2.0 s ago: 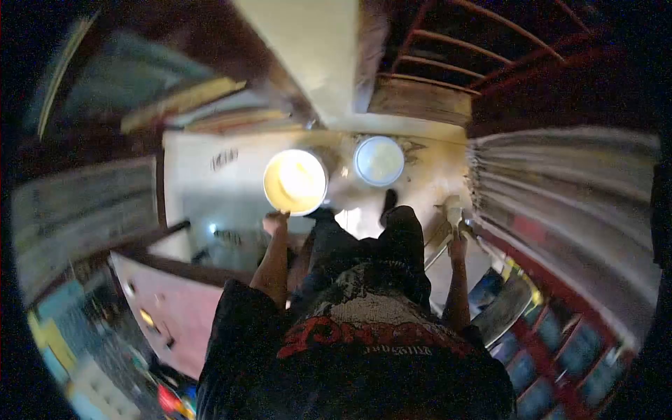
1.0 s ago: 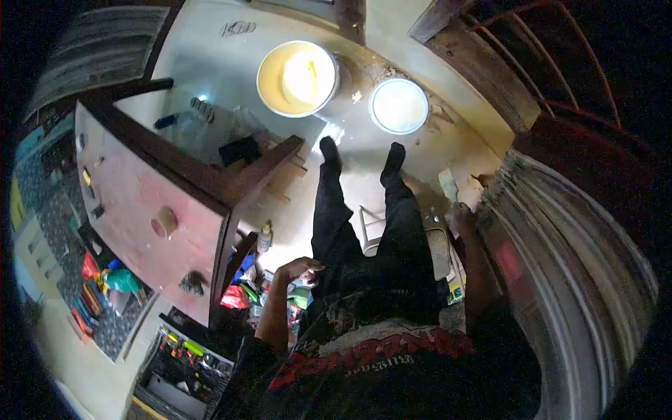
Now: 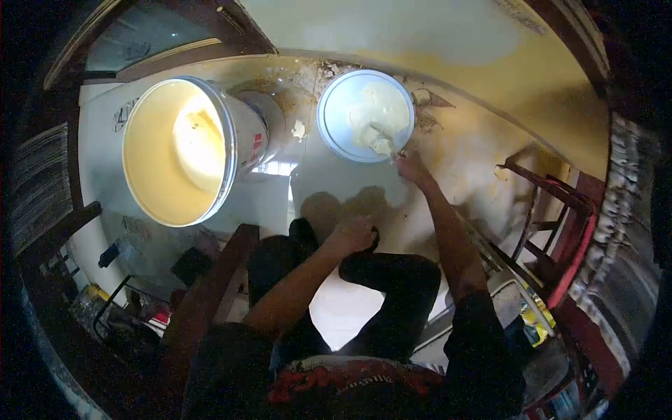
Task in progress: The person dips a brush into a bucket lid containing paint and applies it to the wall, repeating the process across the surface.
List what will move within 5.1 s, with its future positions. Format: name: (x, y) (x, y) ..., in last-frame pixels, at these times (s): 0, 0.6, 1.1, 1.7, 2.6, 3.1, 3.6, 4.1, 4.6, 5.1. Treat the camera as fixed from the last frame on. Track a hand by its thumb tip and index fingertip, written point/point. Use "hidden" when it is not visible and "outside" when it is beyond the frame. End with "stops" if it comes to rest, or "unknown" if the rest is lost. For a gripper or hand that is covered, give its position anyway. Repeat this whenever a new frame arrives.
paint-covered flat paintbrush: (383, 146) (378, 142) (376, 134) (366, 86) (365, 85) (359, 74) (367, 62) (343, 77) (349, 62) (351, 54)
left hand: (371, 235)/(366, 224) (345, 192)/(357, 179) (348, 177)/(341, 168) (341, 176)/(336, 170) (342, 175)/(334, 170) (344, 177)/(336, 169) (339, 179)/(335, 174) (334, 178)/(329, 175) stops
right hand: (391, 157)/(394, 160) (386, 149)/(391, 153) (382, 155)/(380, 156) (369, 104)/(360, 109) (365, 100)/(358, 105) (358, 94)/(351, 97) (361, 88)/(351, 90) (341, 93)/(335, 99) (349, 88)/(342, 91) (348, 78)/(343, 77)

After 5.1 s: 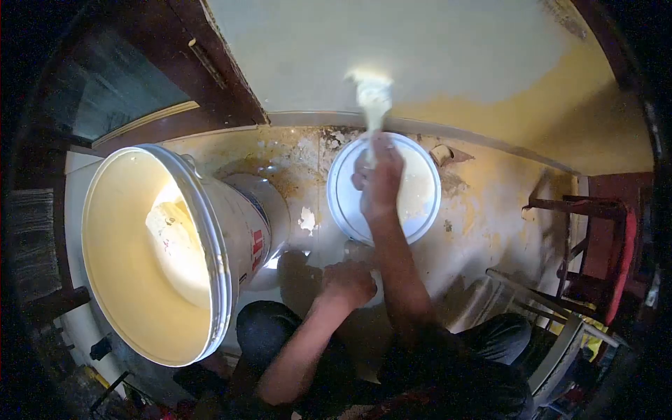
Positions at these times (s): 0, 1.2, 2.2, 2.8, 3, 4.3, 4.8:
paint-covered flat paintbrush: (374, 104) (354, 140) (357, 145) (393, 140) (442, 112) (446, 111) (423, 154)
left hand: (370, 280)/(358, 276) (374, 273)/(365, 273) (373, 279)/(366, 275) (373, 280)/(367, 275) (374, 280)/(370, 271) (378, 279)/(372, 268) (382, 281)/(369, 272)
right hand: (375, 139)/(366, 140) (356, 164)/(349, 172) (359, 169)/(355, 174) (399, 162)/(389, 169) (439, 148)/(428, 154) (447, 144)/(432, 153) (426, 169)/(416, 177)

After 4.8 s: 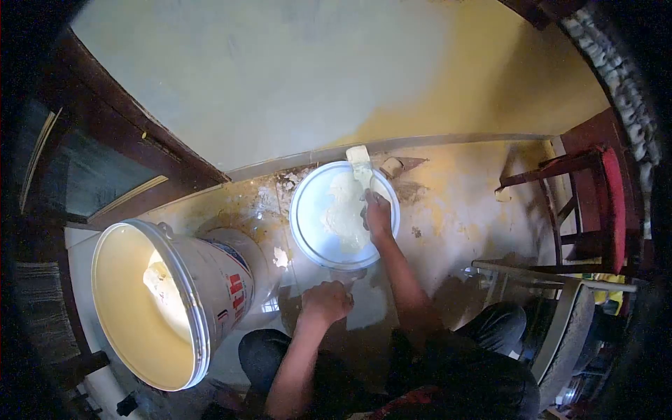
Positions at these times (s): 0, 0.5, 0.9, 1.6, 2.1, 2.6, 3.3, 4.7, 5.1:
paint-covered flat paintbrush: (363, 173) (352, 115) (379, 148) (394, 114) (382, 145) (394, 167) (398, 169) (412, 110) (386, 164)
left hand: (347, 298)/(336, 292) (349, 299)/(338, 297) (350, 299)/(336, 298) (353, 323)/(339, 317) (377, 309)/(357, 308) (374, 295)/(351, 293) (375, 320)/(350, 319) (374, 324)/(346, 324) (375, 324)/(347, 325)
right hand: (368, 187)/(363, 196) (366, 156)/(357, 165) (384, 171)/(377, 180) (400, 152)/(393, 157) (388, 163)/(380, 172) (396, 174)/(390, 184) (402, 176)/(395, 189) (416, 142)/(406, 153) (388, 173)/(385, 182)

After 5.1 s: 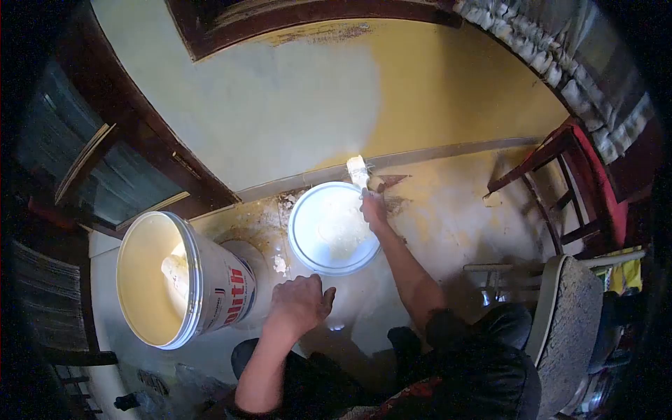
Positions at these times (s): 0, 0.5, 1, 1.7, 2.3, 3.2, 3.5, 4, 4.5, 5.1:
paint-covered flat paintbrush: (360, 176) (349, 170) (352, 208) (348, 212) (345, 165) (342, 128) (340, 176) (331, 175) (328, 124) (334, 176)
left hand: (331, 291)/(310, 293) (327, 289)/(307, 290) (293, 277)/(273, 283) (297, 276)/(277, 283) (299, 282)/(279, 286) (306, 280)/(287, 284) (303, 281)/(283, 287) (307, 285)/(286, 291) stops
right hand: (361, 184)/(362, 193) (352, 180)/(354, 188) (361, 209)/(366, 215) (360, 215)/(364, 226) (351, 187)/(345, 197) (350, 160)/(346, 168) (344, 188)/(342, 199) (337, 188)/(338, 196) (335, 155)/(328, 168) (341, 184)/(339, 194)

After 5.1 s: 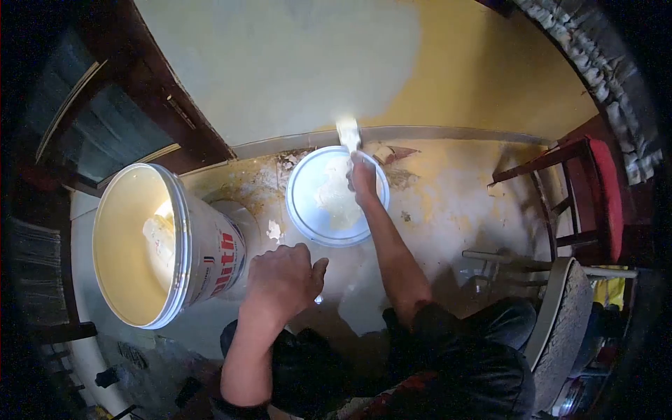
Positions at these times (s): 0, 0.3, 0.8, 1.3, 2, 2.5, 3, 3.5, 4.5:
paint-covered flat paintbrush: (350, 139) (392, 59) (355, 151) (362, 114) (341, 97) (340, 144) (336, 139) (313, 156) (343, 153)
right hand: (356, 149)/(352, 159) (384, 102)/(373, 112) (357, 164)/(351, 176) (368, 136)/(363, 146) (345, 124)/(338, 137) (341, 155)/(338, 165) (340, 155)/(338, 166) (317, 168)/(313, 178) (347, 165)/(343, 175)

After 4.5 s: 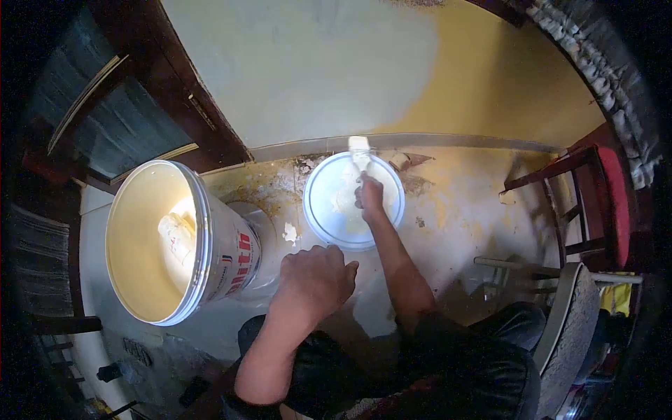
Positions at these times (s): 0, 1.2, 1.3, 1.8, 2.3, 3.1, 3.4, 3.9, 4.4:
paint-covered flat paintbrush: (361, 159) (356, 111) (356, 115) (353, 126) (365, 202) (363, 200) (354, 169) (347, 121) (340, 160)
left hand: (355, 266)/(328, 270) (348, 265)/(320, 268) (349, 265)/(322, 269) (350, 267)/(323, 270) (351, 271)/(324, 273) (347, 271)/(321, 273) (349, 272)/(323, 272) (340, 272)/(315, 273) (334, 274)/(307, 275)
right hand: (365, 171)/(361, 180) (356, 144)/(351, 152) (358, 149)/(351, 159) (361, 150)/(356, 161) (378, 204)/(384, 213) (374, 203)/(379, 215) (360, 186)/(357, 197) (349, 139)/(345, 149) (343, 173)/(342, 183)

